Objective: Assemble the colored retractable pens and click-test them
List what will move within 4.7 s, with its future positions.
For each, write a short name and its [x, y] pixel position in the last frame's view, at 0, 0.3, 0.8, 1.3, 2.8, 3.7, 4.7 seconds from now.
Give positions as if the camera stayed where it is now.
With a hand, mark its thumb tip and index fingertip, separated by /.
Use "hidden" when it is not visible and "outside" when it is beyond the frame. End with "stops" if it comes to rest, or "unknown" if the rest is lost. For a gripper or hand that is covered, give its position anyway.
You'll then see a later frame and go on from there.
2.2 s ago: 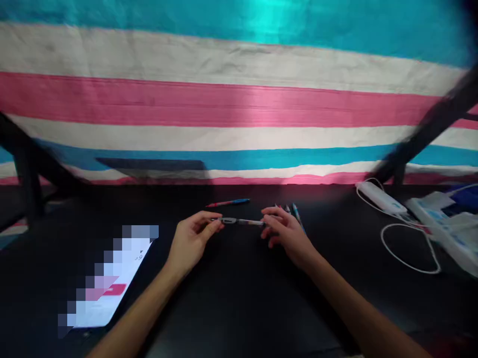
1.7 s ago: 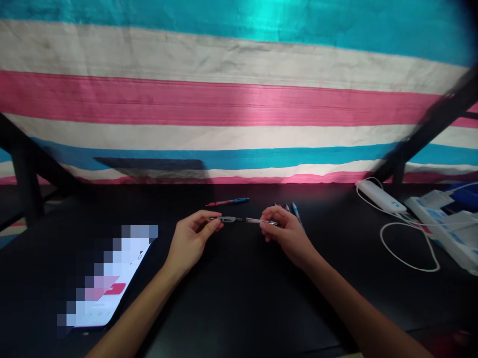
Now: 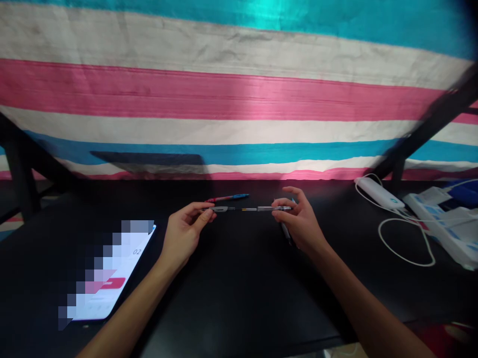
clear pen with dark gray grip: [249, 209] [247, 217] [248, 219] [247, 218] [248, 220] [251, 223] [273, 179]
left hand: [214, 212]/[213, 206] [224, 219]/[224, 213] [227, 223]/[226, 217] [226, 221]/[225, 215] [225, 218]/[228, 226] [233, 229]/[231, 236] [237, 238]/[235, 247]
right hand: [275, 213]/[285, 192] [263, 222]/[272, 202] [258, 224]/[259, 215] [260, 218]/[258, 224] [260, 223]/[259, 217] [259, 225]/[259, 222] [285, 144]/[286, 169]

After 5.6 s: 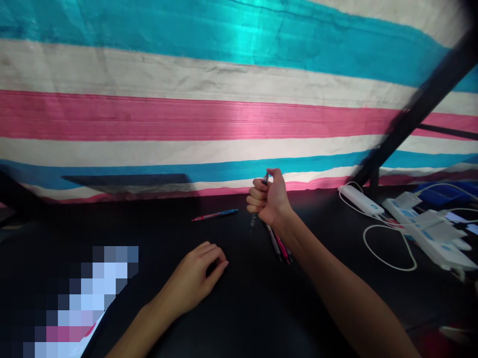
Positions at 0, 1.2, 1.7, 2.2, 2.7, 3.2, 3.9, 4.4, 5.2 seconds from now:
clear pen with dark gray grip: [259, 202] [299, 221] [286, 230] [287, 232] [288, 234] stops
red pen with blue grip: [215, 215] [215, 215] [215, 215] [217, 214] [222, 222] [207, 236] [233, 236] [224, 255] [229, 233]
right hand: [267, 166]/[270, 189] [298, 217]/[297, 207] [283, 222]/[280, 221] [266, 229]/[273, 206] [255, 229]/[249, 231] [228, 236]/[229, 248] [245, 232]/[245, 244] [235, 250]/[233, 263] [242, 236]/[236, 230]

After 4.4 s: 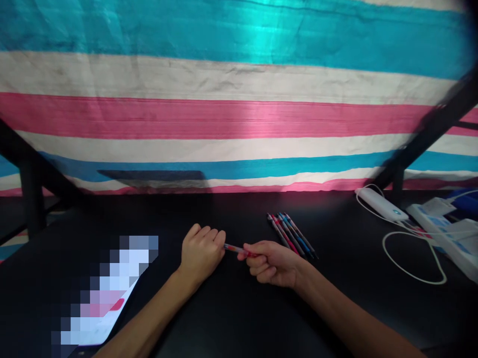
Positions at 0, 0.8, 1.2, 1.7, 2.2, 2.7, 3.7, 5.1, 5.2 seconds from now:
red pen with blue grip: [236, 250] [241, 230] [241, 222] [240, 222] [244, 222] [243, 221] [243, 212] [248, 218] [249, 219]
left hand: [218, 238]/[218, 247] [230, 236]/[230, 231] [222, 225]/[222, 217] [217, 221]/[218, 221] [221, 223]/[221, 221] [220, 222]/[220, 220] [212, 216]/[212, 212] [223, 223]/[223, 218] [224, 224]/[224, 219]
right hand: [247, 246]/[245, 257] [254, 232]/[248, 226] [262, 220]/[257, 227] [261, 219]/[256, 223] [261, 225]/[262, 217] [263, 219]/[262, 216] [277, 211]/[281, 203] [268, 218]/[271, 208] [268, 218]/[271, 209]

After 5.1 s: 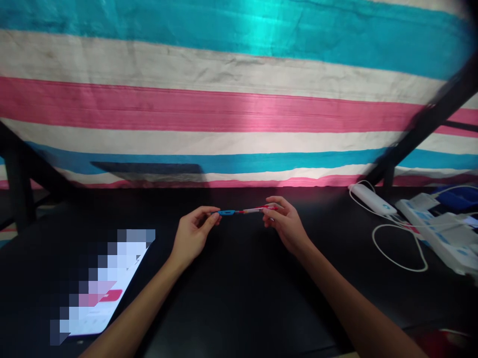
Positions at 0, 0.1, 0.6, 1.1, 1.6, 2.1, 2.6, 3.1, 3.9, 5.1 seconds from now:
left hand: [220, 216]/[220, 211] [221, 216]/[221, 212] [222, 218]/[222, 215] [219, 216]/[218, 211] [222, 218]/[221, 214] [221, 218]/[221, 213] [221, 220]/[219, 216] [219, 212]/[223, 226] [219, 214]/[213, 233] [219, 216]/[213, 233]
right hand: [265, 210]/[268, 202] [265, 211]/[267, 202] [260, 215]/[263, 209] [255, 218]/[257, 208] [257, 213]/[254, 222] [255, 218]/[257, 226] [258, 211]/[260, 230] [256, 218]/[254, 213] [254, 224]/[252, 219] [255, 222]/[253, 220]

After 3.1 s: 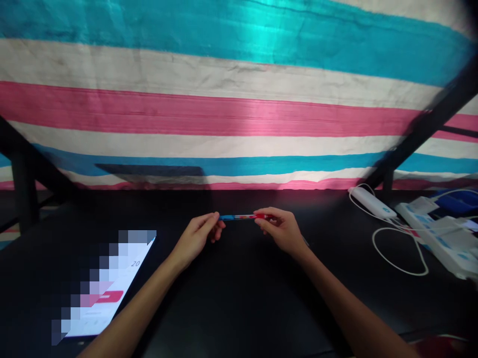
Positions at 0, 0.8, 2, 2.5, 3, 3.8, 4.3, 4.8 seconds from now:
red pen with blue grip: [243, 217] [241, 221] [242, 221] [245, 220] [273, 207] [265, 200] stops
left hand: [219, 214]/[223, 228] [219, 216]/[213, 235] [219, 218]/[214, 235] [223, 223]/[222, 235] [233, 240]/[236, 242] [234, 242]/[234, 246] stops
right hand: [256, 221]/[254, 215] [254, 226]/[252, 221] [255, 225]/[253, 223] [261, 214]/[264, 223] [288, 175]/[280, 191] [274, 168]/[278, 182] [276, 167]/[280, 181] [279, 164]/[278, 179]

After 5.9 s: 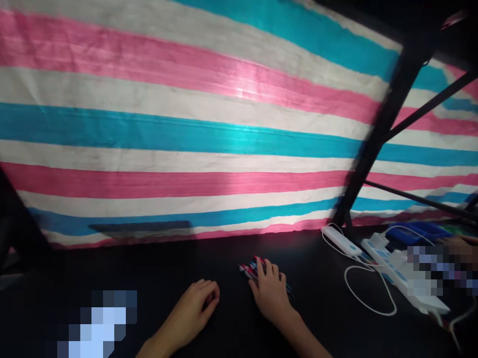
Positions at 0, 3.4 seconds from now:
red pen with blue grip: [261, 268] [216, 273]
gray pen: [246, 273] [210, 310]
red pen with red grip: [250, 272] [213, 300]
blue pen: [255, 267] [213, 287]
right hand: [255, 280]/[258, 258] [229, 277]/[225, 270]

